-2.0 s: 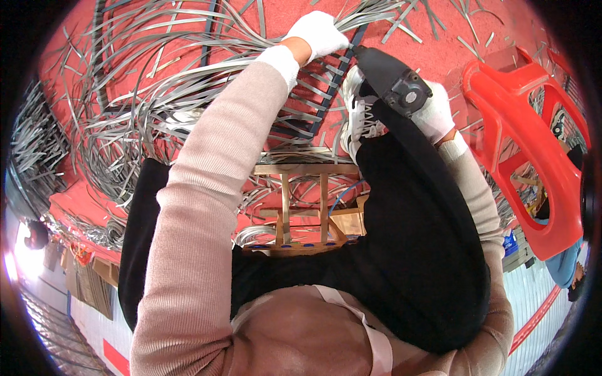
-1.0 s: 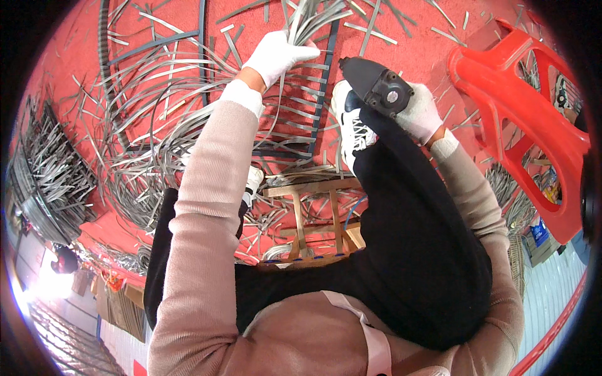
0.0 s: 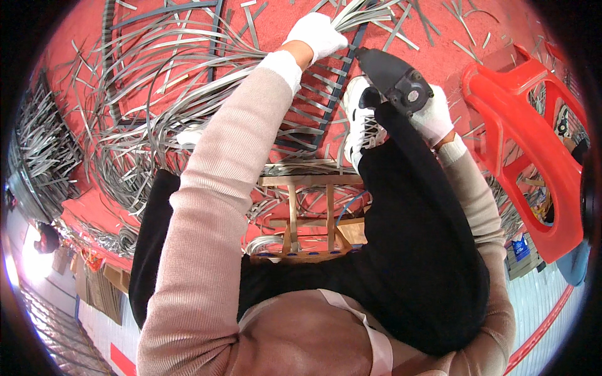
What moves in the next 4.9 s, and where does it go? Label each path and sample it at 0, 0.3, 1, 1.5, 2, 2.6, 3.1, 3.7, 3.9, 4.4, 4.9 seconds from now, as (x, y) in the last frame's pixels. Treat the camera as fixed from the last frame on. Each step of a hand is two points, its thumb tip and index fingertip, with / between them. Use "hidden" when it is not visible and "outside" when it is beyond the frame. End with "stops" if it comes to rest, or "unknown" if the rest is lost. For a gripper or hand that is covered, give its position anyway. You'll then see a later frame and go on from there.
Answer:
black pneumatic staple gun: (396, 81) (394, 78) (402, 74) (401, 74) (406, 66) (407, 67) (407, 65) (437, 85) (447, 98) (444, 111) (498, 215)
bundle of grey rattan strips: (273, 56) (272, 56) (285, 41) (288, 43) (281, 42) (272, 34) (268, 32) (242, 136) (243, 150) (252, 90) (239, 90)
left hand: (346, 41)/(331, 36) (345, 39)/(331, 34) (326, 14)/(329, 19) (330, 20)/(332, 24) (347, 34)/(335, 32) (351, 30)/(352, 23) (351, 32)/(344, 24) (315, 142)/(307, 135) (301, 146)/(296, 140) (338, 74)/(318, 61) (302, 66)/(294, 70)
right hand: (395, 101)/(395, 84) (392, 98)/(393, 78) (396, 97)/(398, 82) (396, 96)/(398, 83) (397, 87)/(402, 79) (399, 88)/(401, 75) (396, 84)/(399, 76) (426, 102)/(428, 97) (434, 115)/(434, 112) (429, 129)/(432, 124) (476, 223)/(479, 222)

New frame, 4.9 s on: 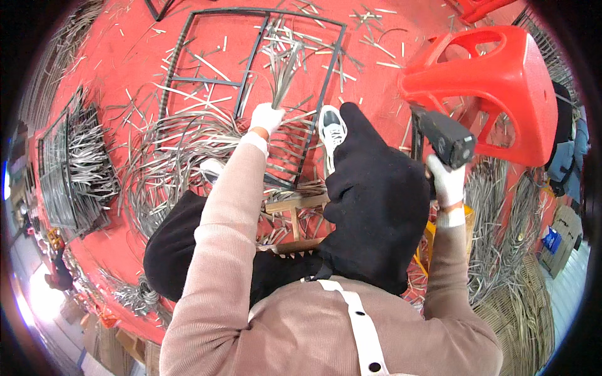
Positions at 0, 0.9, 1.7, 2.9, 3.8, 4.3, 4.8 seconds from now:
black pneumatic staple gun: (442, 137) (517, 191) (499, 216) (471, 238) (465, 215) (484, 240) (498, 256)
bundle of grey rattan strips: (246, 130) (333, 21) (445, 212) (410, 227) (397, 214) (387, 226) (387, 236)
strip of metal staples: hidden hidden hidden hidden (372, 232) (501, 233) hidden
left hand: (282, 109)/(279, 115) (388, 31)/(373, 46) (469, 219)/(453, 224) (422, 248)/(423, 237) (419, 234)/(415, 225) (408, 257)/(421, 241) (413, 271)/(427, 256)
right hand: (430, 155)/(432, 153) (506, 199)/(491, 208) (522, 199)/(504, 203) (422, 222)/(415, 222) (380, 242)/(379, 240) (506, 243)/(508, 237) (501, 243)/(495, 237)

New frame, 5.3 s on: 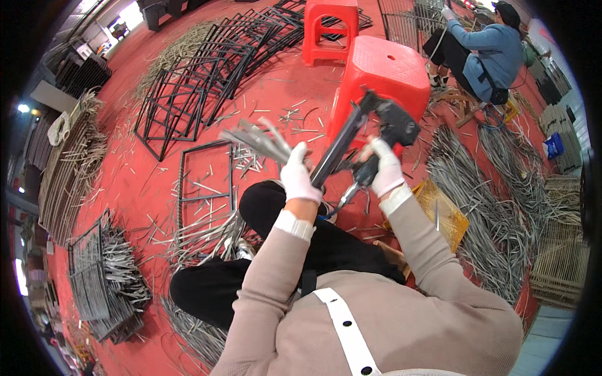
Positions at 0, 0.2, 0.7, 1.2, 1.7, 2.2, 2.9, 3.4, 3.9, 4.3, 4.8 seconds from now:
black pneumatic staple gun: (372, 136) (366, 138) (367, 127) (373, 156) (375, 155) (319, 169) (312, 160) (317, 171) (301, 170) (300, 184) (298, 185)
bundle of grey rattan strips: (282, 160) (308, 146) (239, 164) (99, 212) (236, 234) (246, 209) (253, 205) (255, 212) stops
left hand: (297, 140)/(306, 149) (316, 139)/(334, 148) (195, 124)/(205, 135) (138, 170)/(137, 178) (265, 216)/(267, 219) (258, 184)/(266, 184) (272, 180)/(273, 184) (281, 188)/(278, 194) stops
right hand: (375, 136)/(374, 148) (360, 148)/(358, 156) (364, 141)/(364, 144) (370, 167)/(373, 166) (364, 179)/(363, 180) (321, 180)/(326, 171) (296, 170)/(296, 168) (323, 181)/(327, 166) (309, 179)/(308, 176) (308, 189)/(303, 185) (305, 191)/(301, 185)

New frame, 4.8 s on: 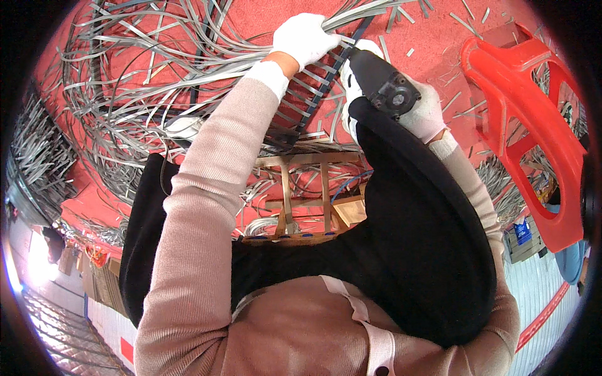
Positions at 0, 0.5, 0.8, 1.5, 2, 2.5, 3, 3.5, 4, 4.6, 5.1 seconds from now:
black pneumatic staple gun: (385, 84) (397, 80) (396, 77) (395, 71) (394, 68) (403, 61) (434, 50) (473, 61) (473, 61) (473, 61) (432, 50)
bundle of grey rattan strips: (256, 56) (253, 47) (261, 45) (259, 48) (261, 45) (267, 35) (273, 33) (293, 41) (289, 34) (286, 38) (264, 27)
left hand: (342, 37)/(324, 31) (340, 25)/(338, 22) (350, 29)/(336, 26) (347, 24)/(331, 18) (348, 27)/(330, 25) outside outside (375, 26)/(375, 39) (363, 2)/(362, 5) (368, 19)/(360, 24) (350, 20)/(336, 14)
right hand: (385, 101)/(383, 76) (394, 100)/(392, 80) (395, 96)/(394, 78) (396, 91)/(392, 74) (390, 84)/(391, 66) (394, 79)/(397, 67) (418, 62)/(438, 46) (391, 13)/(379, 10) (396, 18)/(384, 15) (383, 22)/(381, 10) (425, 68)/(441, 46)

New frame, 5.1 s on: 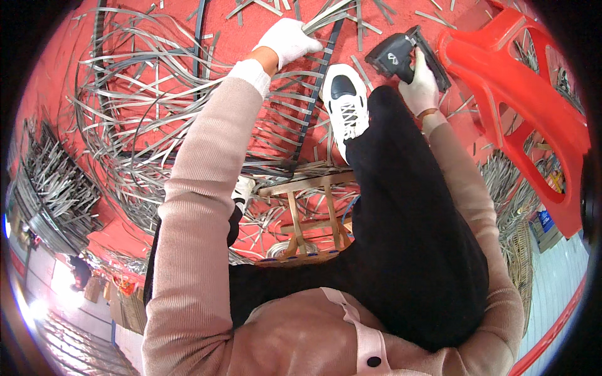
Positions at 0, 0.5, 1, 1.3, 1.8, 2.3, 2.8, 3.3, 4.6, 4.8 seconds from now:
black pneumatic staple gun: (404, 56) (387, 71) (374, 71) (371, 71) (381, 67) (382, 63) (377, 57) (381, 58) (385, 45) (384, 45)
bundle of grey rattan strips: (246, 70) (249, 71) (248, 73) (250, 69) (254, 60) (253, 61) (251, 61) (251, 63) (255, 51) (254, 52)
left hand: (321, 48)/(309, 44) (325, 45)/(310, 38) (322, 46)/(314, 41) (326, 40)/(314, 38) (329, 35)/(322, 32) (327, 32)/(321, 30) (327, 32)/(321, 30) (291, 15)/(302, 9) (332, 21)/(318, 17) (333, 20)/(318, 17)
right hand: (405, 75)/(416, 49) (385, 88)/(389, 76) (376, 90)/(378, 79) (375, 89)/(374, 78) (379, 88)/(380, 78) (377, 82)/(382, 75) (370, 79)/(377, 69) (375, 84)/(377, 70) (381, 68)/(383, 60) (380, 65)/(381, 59)

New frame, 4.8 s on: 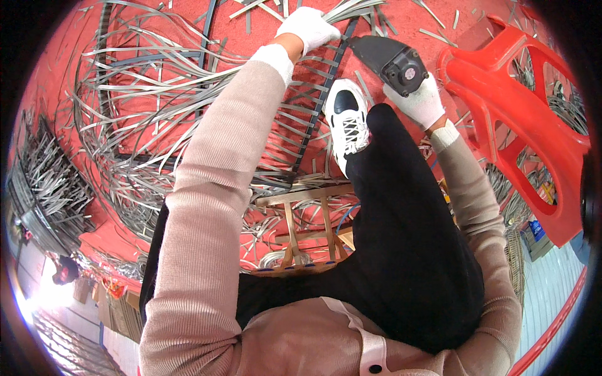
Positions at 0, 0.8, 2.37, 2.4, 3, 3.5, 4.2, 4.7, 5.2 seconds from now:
black pneumatic staple gun: (390, 64) (395, 57) (395, 47) (396, 47) (405, 44) (407, 44) (403, 36) (426, 86) (416, 94)
bundle of grey rattan strips: (259, 61) (263, 49) (259, 48) (260, 47) (267, 36) (268, 36) (264, 34) (248, 174) (210, 182)
left hand: (338, 34)/(323, 29) (331, 11)/(333, 7) (332, 16)/(325, 10) (332, 16)/(326, 10) (347, 12)/(342, 9) (351, 12)/(349, 11) outside (304, 159)/(295, 152) (274, 177)/(267, 165)
right hand: (383, 82)/(385, 76) (387, 78)/(388, 72) (387, 67)/(385, 57) (387, 67)/(384, 56) (398, 65)/(396, 58) (398, 64)/(397, 57) (395, 58)/(393, 48) (412, 103)/(413, 91) (403, 109)/(402, 104)

